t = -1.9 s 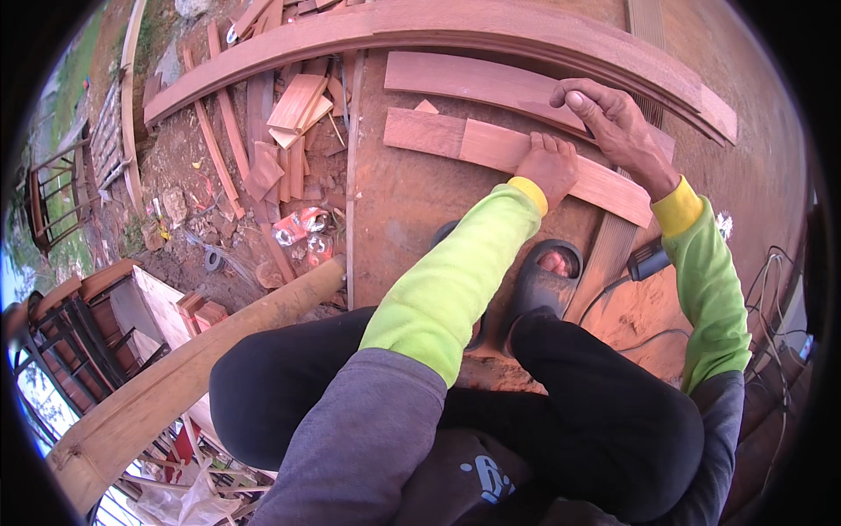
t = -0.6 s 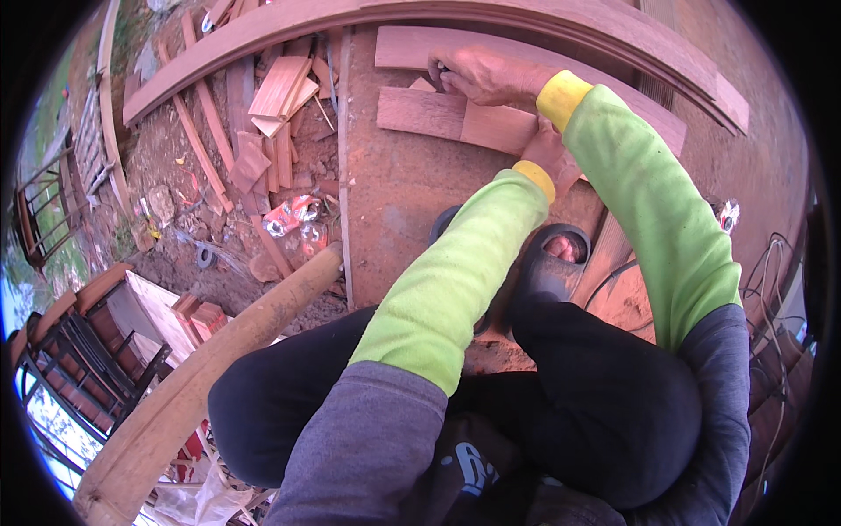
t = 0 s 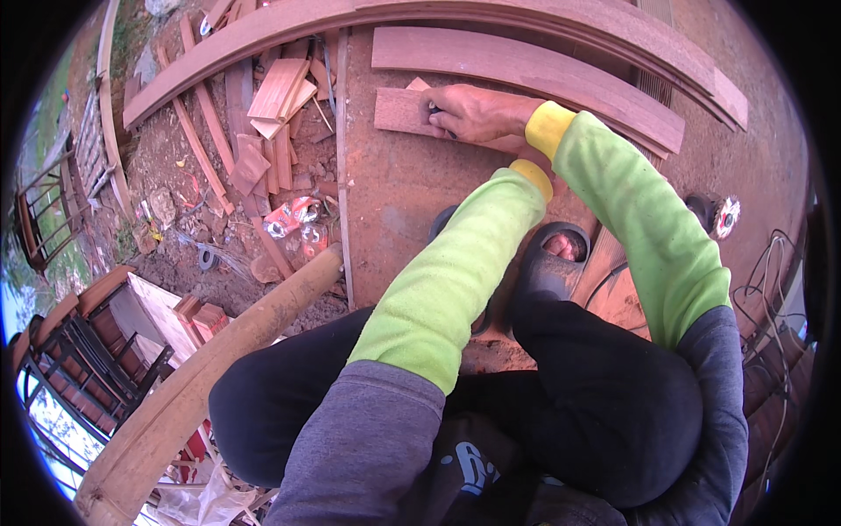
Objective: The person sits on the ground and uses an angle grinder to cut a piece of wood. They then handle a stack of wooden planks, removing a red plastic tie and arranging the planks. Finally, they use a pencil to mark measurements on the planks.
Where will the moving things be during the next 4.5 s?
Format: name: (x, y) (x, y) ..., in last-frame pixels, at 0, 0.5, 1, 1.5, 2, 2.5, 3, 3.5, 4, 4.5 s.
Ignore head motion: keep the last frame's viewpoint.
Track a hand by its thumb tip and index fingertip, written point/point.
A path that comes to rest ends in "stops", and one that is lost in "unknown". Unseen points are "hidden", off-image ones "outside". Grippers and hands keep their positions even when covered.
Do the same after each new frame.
short light reddish wooden plank: (515, 146) (529, 134) (570, 150) (565, 172) (547, 209) (554, 213) stops
medium curved reddish wooden plank: (405, 110) (405, 110) (405, 110) (405, 110) (538, 143) (546, 182) (484, 179) (489, 1) outside outside
blue marker pen: (436, 116) (469, 53) (631, 145) (659, 195) (643, 213) (623, 234) (598, 258) (578, 254) (574, 245) (572, 245)
left hand: (573, 161)/(575, 141) (559, 162)/(562, 134) (556, 157)/(559, 126) (533, 176)/(558, 138) (538, 192)/(519, 170) (537, 164)/(497, 172) (523, 186)/(491, 176) (519, 70)/(476, 16) (503, 20)/outside (502, 13)/outside
right hand: (431, 120)/(436, 123) (459, 48)/(451, 45) (641, 128)/(626, 120) (670, 168)/(657, 163) (606, 192)/(615, 151) (611, 231)/(623, 204) (584, 264)/(606, 238) (570, 249)/(568, 244) (567, 242)/(564, 240) (565, 240)/(561, 240)

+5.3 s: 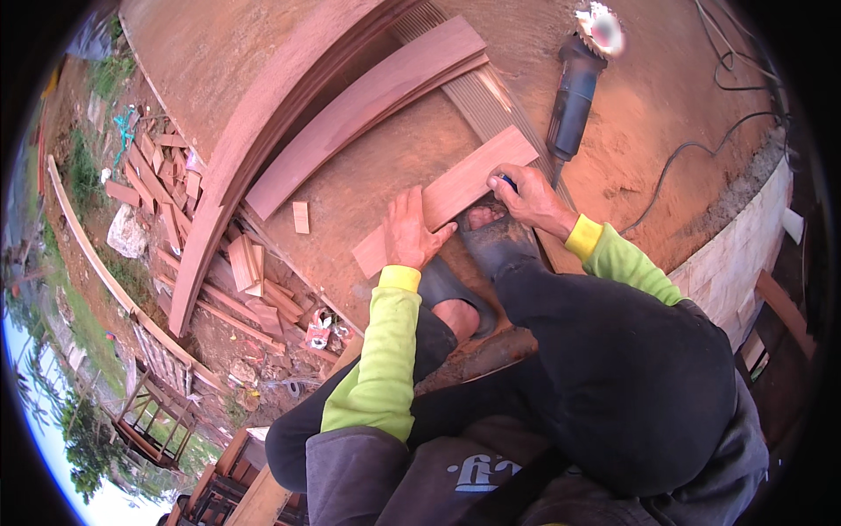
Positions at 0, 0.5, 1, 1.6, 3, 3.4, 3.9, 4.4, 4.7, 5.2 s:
short light reddish wooden plank: (449, 197) (434, 193) (424, 196) (441, 185) (458, 159) (441, 125) (440, 139) (444, 134) stops
medium curved purplish wooden plank: (355, 105) (355, 105) (359, 106) (406, 148) (418, 137) (330, 220) stops
blue marker pen: (507, 183) (512, 150) (517, 158) (504, 176) (549, 109) (526, 79) (531, 95) (534, 88) stops
left hand: (450, 224)/(419, 188) (421, 194)/(395, 165) (360, 136)/(331, 100) (402, 182)/(380, 143) (439, 199)/(409, 158) (427, 159)/(404, 122) (421, 174)/(399, 133) (425, 170)/(405, 132) unknown
right hand: (493, 182)/(495, 183) (497, 151)/(498, 145) (506, 161)/(501, 146) (498, 182)/(493, 166) (535, 101)/(540, 82) (532, 87)/(525, 81) (533, 101)/(520, 97) (531, 91)/(512, 83) stops

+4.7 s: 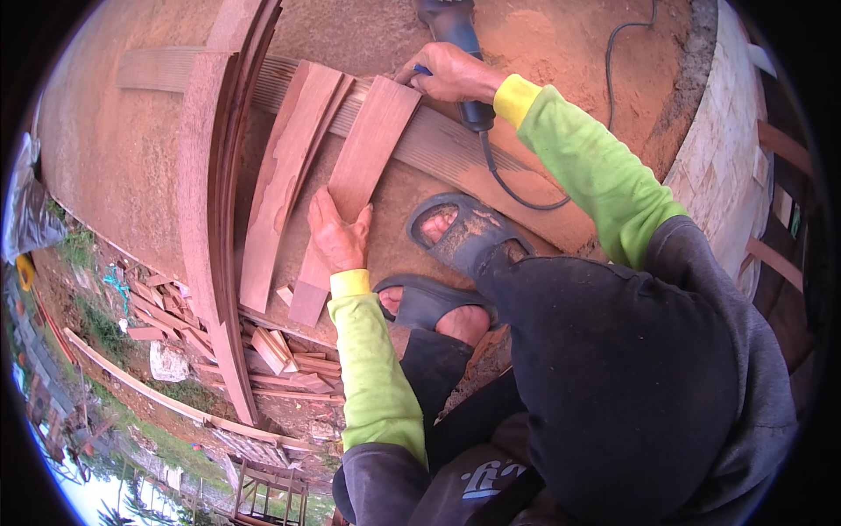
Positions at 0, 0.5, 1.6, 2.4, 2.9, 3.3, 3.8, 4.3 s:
short light reddish wooden plank: (360, 171) (360, 170) (354, 174) (348, 180) (355, 175) (363, 180) (363, 178) (383, 111)
blue marker pen: (422, 71) (423, 70) (407, 101) (415, 73) (424, 88) (447, 65) (288, 237) (312, 268)
right hand: (418, 78)/(398, 79) (415, 82)/(399, 79) (418, 106)/(405, 98) (428, 87)/(415, 90) (427, 94)/(417, 91) (400, 38)/(398, 57) (278, 254)/(295, 244) (325, 284)/(325, 268)

